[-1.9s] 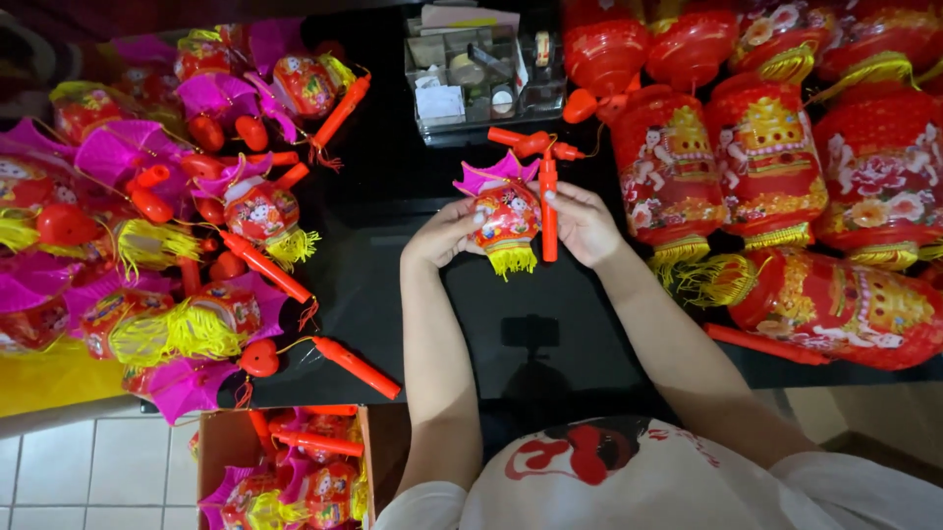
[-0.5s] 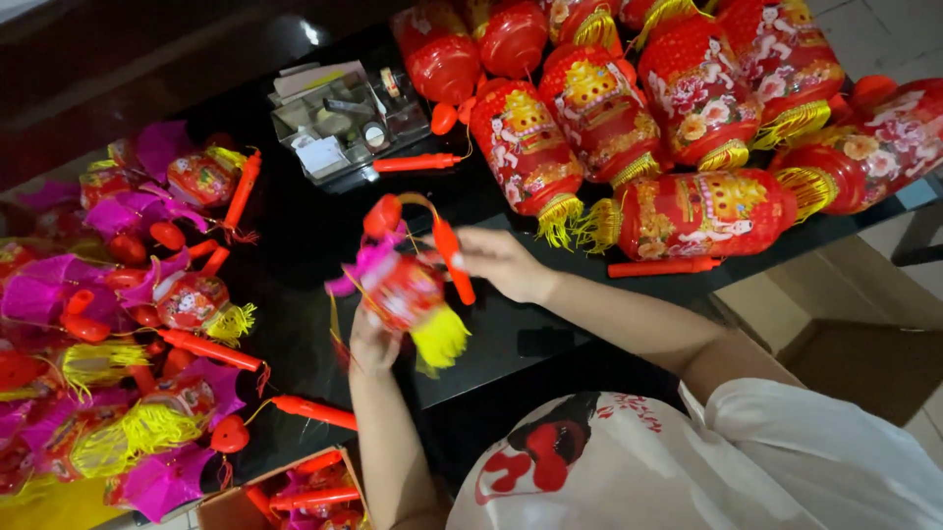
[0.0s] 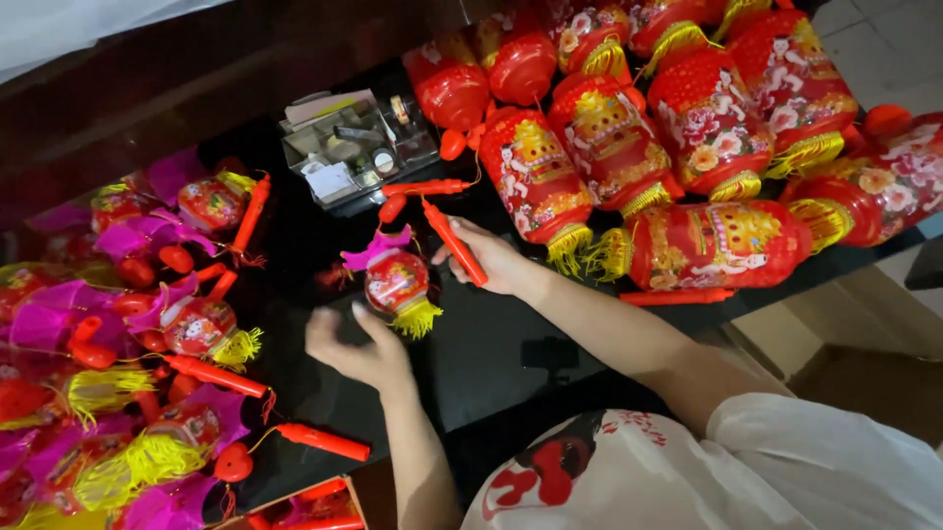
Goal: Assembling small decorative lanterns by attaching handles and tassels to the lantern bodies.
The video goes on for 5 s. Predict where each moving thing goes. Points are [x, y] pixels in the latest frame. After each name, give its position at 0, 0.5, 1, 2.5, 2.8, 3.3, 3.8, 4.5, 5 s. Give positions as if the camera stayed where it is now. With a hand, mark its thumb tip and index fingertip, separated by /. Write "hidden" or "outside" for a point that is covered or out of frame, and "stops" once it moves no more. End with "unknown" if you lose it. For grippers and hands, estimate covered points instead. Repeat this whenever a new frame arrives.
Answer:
red plastic handle tube: [455, 244] [453, 236] [431, 251] [419, 237] [425, 235] [424, 237] [428, 234] [414, 292] [444, 219]
red handle cap on a cord: hidden hidden hidden hidden hidden hidden hidden [386, 234] [423, 233]
pair of blue batteries: hidden hidden hidden hidden hidden hidden hidden [395, 259] [423, 260]
left hand: [382, 295]/[349, 301] [424, 234]/[424, 229] [400, 243]/[405, 226] [394, 242]/[396, 228] [393, 241]/[395, 227] [391, 242]/[395, 228] [392, 240]/[396, 227] [373, 236]/[391, 227] [413, 230]/[435, 228]
right hand: [451, 224]/[437, 220] [450, 224]/[439, 220] [439, 246]/[438, 268] [455, 227]/[450, 239] [449, 232]/[444, 226] [448, 235]/[443, 222] [449, 235]/[447, 224] [422, 306]/[413, 307] [461, 186]/[448, 192]

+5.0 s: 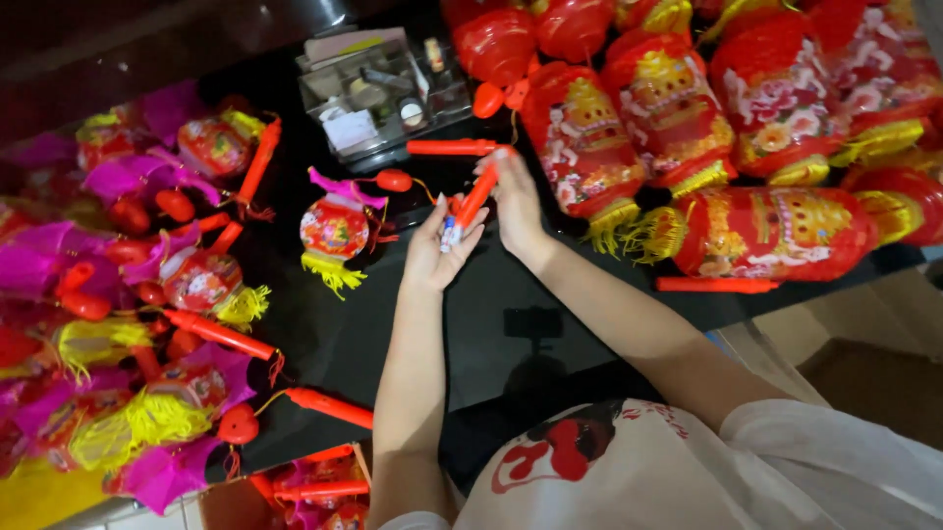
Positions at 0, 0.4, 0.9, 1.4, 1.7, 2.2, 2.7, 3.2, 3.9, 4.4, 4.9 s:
red plastic handle tube: [480, 190] [490, 178] [506, 179] [467, 205] [455, 220] [467, 192] [478, 196] [463, 236] [452, 219] [450, 219] [444, 219]
red handle cap on a cord: [451, 203] [449, 205] [453, 210] [429, 201] [428, 203] [419, 199] [422, 199] [424, 201] [410, 200] [403, 202] [398, 200]
pair of blue batteries: [449, 233] [454, 229] [444, 242] [438, 222] [438, 223] [452, 204] [469, 182] [478, 186] stops
left hand: [441, 199]/[464, 198] [442, 202]/[461, 199] [441, 204]/[466, 209] [418, 196]/[436, 193] [418, 196]/[439, 190] [416, 196]/[431, 187] [424, 199]/[431, 185] [411, 202]/[425, 188] [408, 204]/[413, 187] [404, 207]/[403, 185] [401, 207]/[400, 192]
right hand: [503, 155]/[487, 160] [514, 150]/[493, 152] [520, 141]/[490, 150] [442, 235]/[447, 178] [438, 232]/[435, 202] [463, 208]/[457, 173] [467, 200]/[466, 168] [450, 236]/[451, 229] [459, 228]/[455, 217] [459, 229]/[459, 213] [456, 231]/[451, 221]

